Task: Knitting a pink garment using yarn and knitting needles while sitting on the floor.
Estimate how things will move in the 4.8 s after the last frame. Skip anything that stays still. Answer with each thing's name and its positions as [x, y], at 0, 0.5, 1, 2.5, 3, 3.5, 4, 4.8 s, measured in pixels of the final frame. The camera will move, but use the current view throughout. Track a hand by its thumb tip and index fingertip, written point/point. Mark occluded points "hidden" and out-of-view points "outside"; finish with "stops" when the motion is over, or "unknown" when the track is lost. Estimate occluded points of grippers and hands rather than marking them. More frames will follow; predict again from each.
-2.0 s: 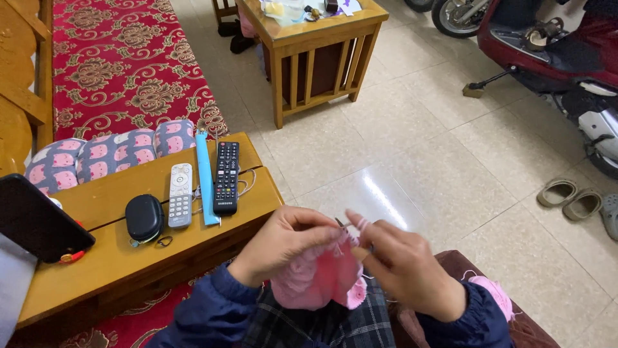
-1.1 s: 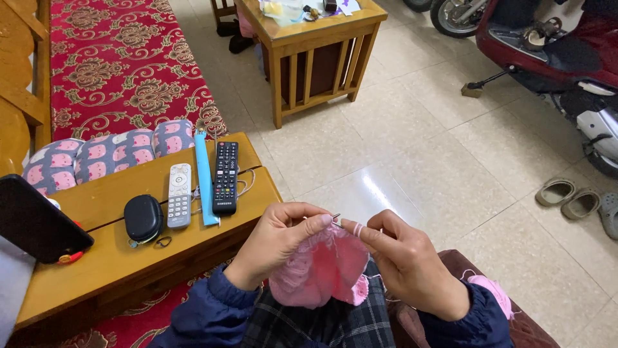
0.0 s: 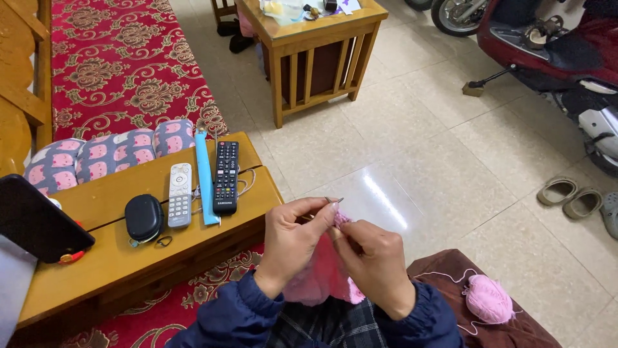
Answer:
left hand: [334, 208]/[339, 204] [329, 204]/[332, 203] [331, 207]/[335, 205] [333, 222]/[335, 222] [343, 227]/[345, 224] [351, 221]/[355, 219] [358, 241]/[356, 243] [329, 210]/[338, 205]
right hand: [333, 231]/[340, 244] [346, 255]/[368, 214] [370, 233]/[384, 178] [439, 190]/[436, 189] [374, 230]/[372, 232] [357, 242]/[355, 200] [357, 253]/[342, 234] [373, 226]/[359, 200]

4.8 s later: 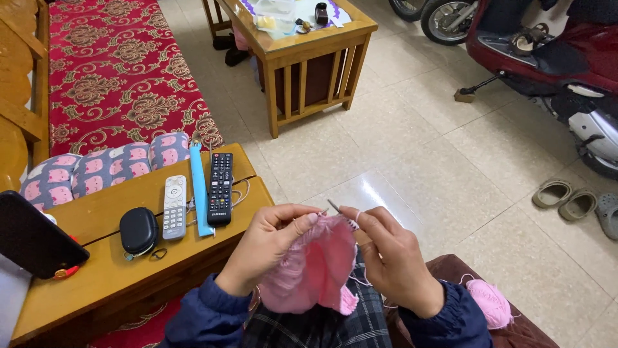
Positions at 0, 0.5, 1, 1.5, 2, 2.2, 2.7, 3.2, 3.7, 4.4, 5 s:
pink knitting on needles: [311, 268] [311, 275] [311, 275] [320, 273] [312, 270] [311, 271] [313, 293] [312, 272] [310, 274] [313, 271] [308, 273]
left hand: [317, 218]/[326, 213] [327, 233]/[335, 231] [320, 234]/[321, 229] [327, 234]/[332, 223] [314, 222]/[322, 217] [313, 224]/[321, 220] [340, 257]/[348, 247] [321, 227]/[321, 220] [317, 228]/[325, 227] [323, 230]/[325, 220] [318, 228]/[326, 225]
right hand: [360, 232]/[345, 208] [347, 244]/[334, 229] [353, 249]/[332, 223] [358, 241]/[344, 206] [368, 242]/[339, 219] [368, 245]/[337, 222] [340, 267]/[320, 232] [348, 249]/[333, 220] [373, 250]/[330, 230] [351, 246]/[333, 217] [354, 244]/[333, 219]

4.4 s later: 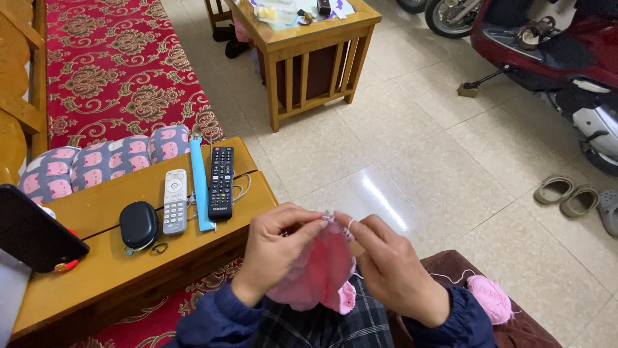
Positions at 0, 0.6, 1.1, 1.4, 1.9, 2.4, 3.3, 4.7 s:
pink knitting on needles: [317, 268] [311, 271] [311, 271] [314, 289] [313, 271] [313, 277] [312, 274] [313, 267]
left hand: [327, 227]/[328, 216] [322, 225]/[329, 221] [321, 226]/[323, 219] [348, 252]/[352, 246] [319, 224]/[328, 219] [329, 228]/[332, 226] [305, 225]/[310, 216] [311, 221]/[319, 214]
right hand: [355, 243]/[337, 213] [358, 241]/[337, 216] [357, 243]/[334, 220] [340, 263]/[328, 229] [358, 242]/[335, 223] [334, 246]/[334, 203] [346, 244]/[323, 220] [348, 242]/[333, 219]

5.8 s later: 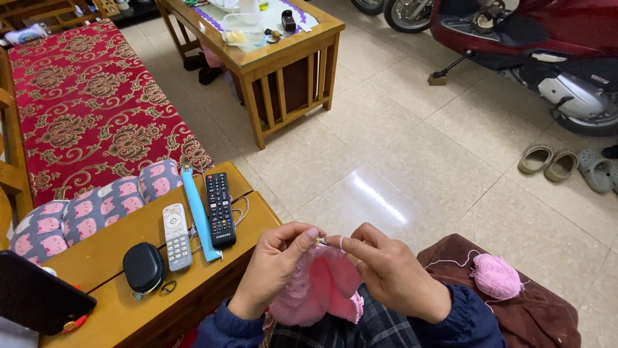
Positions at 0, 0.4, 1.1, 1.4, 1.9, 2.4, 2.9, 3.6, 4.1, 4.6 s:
pink knitting on needles: [318, 285] [318, 280] [318, 299] [318, 284] [326, 282] [318, 280] [317, 292] [318, 280] [318, 293] [322, 280]
left hand: [317, 233]/[326, 237] [312, 234]/[322, 230] [345, 264]/[350, 262] [319, 243]/[324, 243] [327, 247]/[330, 235] [315, 237]/[323, 236] [333, 253]/[337, 243] [312, 235]/[319, 230] [333, 255]/[340, 249] [323, 239]/[331, 232]
right hand: [352, 255]/[328, 238] [357, 250]/[337, 232] [343, 276]/[325, 247] [356, 253]/[336, 233] [358, 247]/[334, 224] [367, 249]/[334, 234] [344, 265]/[340, 259] [366, 246]/[334, 231] [348, 270]/[329, 251] [353, 243]/[334, 223]

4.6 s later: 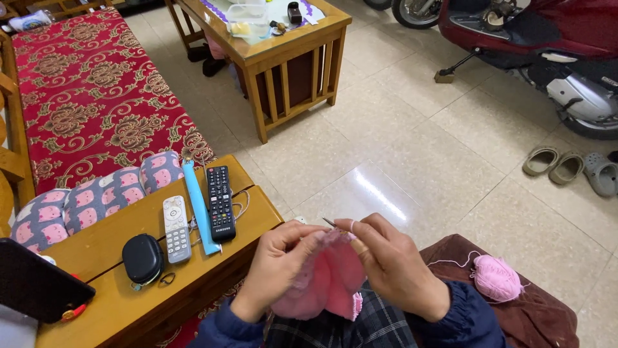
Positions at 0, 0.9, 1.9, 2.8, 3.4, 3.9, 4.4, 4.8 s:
pink knitting on needles: [322, 277] [318, 293] [323, 283] [332, 281] [323, 282] [324, 294] [323, 283] [329, 296]
left hand: [324, 237]/[332, 230] [342, 255]/[343, 252] [322, 239]/[329, 239] [333, 249]/[339, 234] [324, 236]/[329, 235] [343, 257]/[350, 245] [326, 240]/[325, 233] [348, 258]/[352, 253]
right hand: [354, 241]/[336, 221] [352, 266]/[336, 236] [377, 258]/[339, 238] [365, 249]/[350, 217] [375, 252]/[342, 235] [351, 273]/[336, 245] [368, 263]/[336, 237] [352, 271]/[344, 214]

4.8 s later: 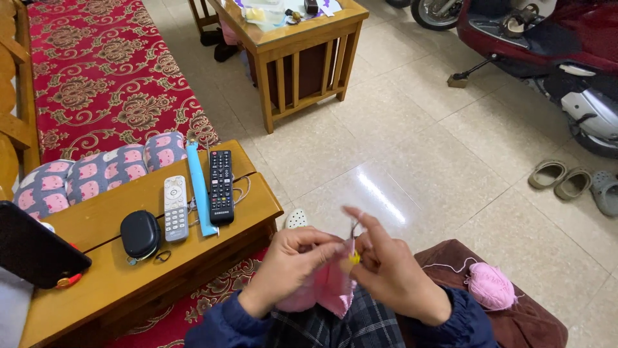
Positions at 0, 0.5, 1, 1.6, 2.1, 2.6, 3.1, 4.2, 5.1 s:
pink knitting on needles: [321, 286] [322, 271] [327, 272] [321, 270] [334, 281] [322, 274] [331, 283] [318, 270] [316, 272]
left hand: [342, 250]/[347, 245] [323, 226]/[329, 221] [327, 229]/[330, 212] [321, 223]/[332, 222] [346, 247]/[350, 246] [331, 233]/[341, 234] [346, 245]/[349, 245] [322, 229]/[329, 225] [323, 226]/[330, 222]
right hand: [346, 264]/[343, 207] [369, 254]/[339, 226] [354, 254]/[351, 211] [372, 246]/[345, 222] [351, 263]/[344, 208] [363, 247]/[341, 219] [350, 261]/[344, 217] [370, 250]/[340, 228] [359, 251]/[342, 216]

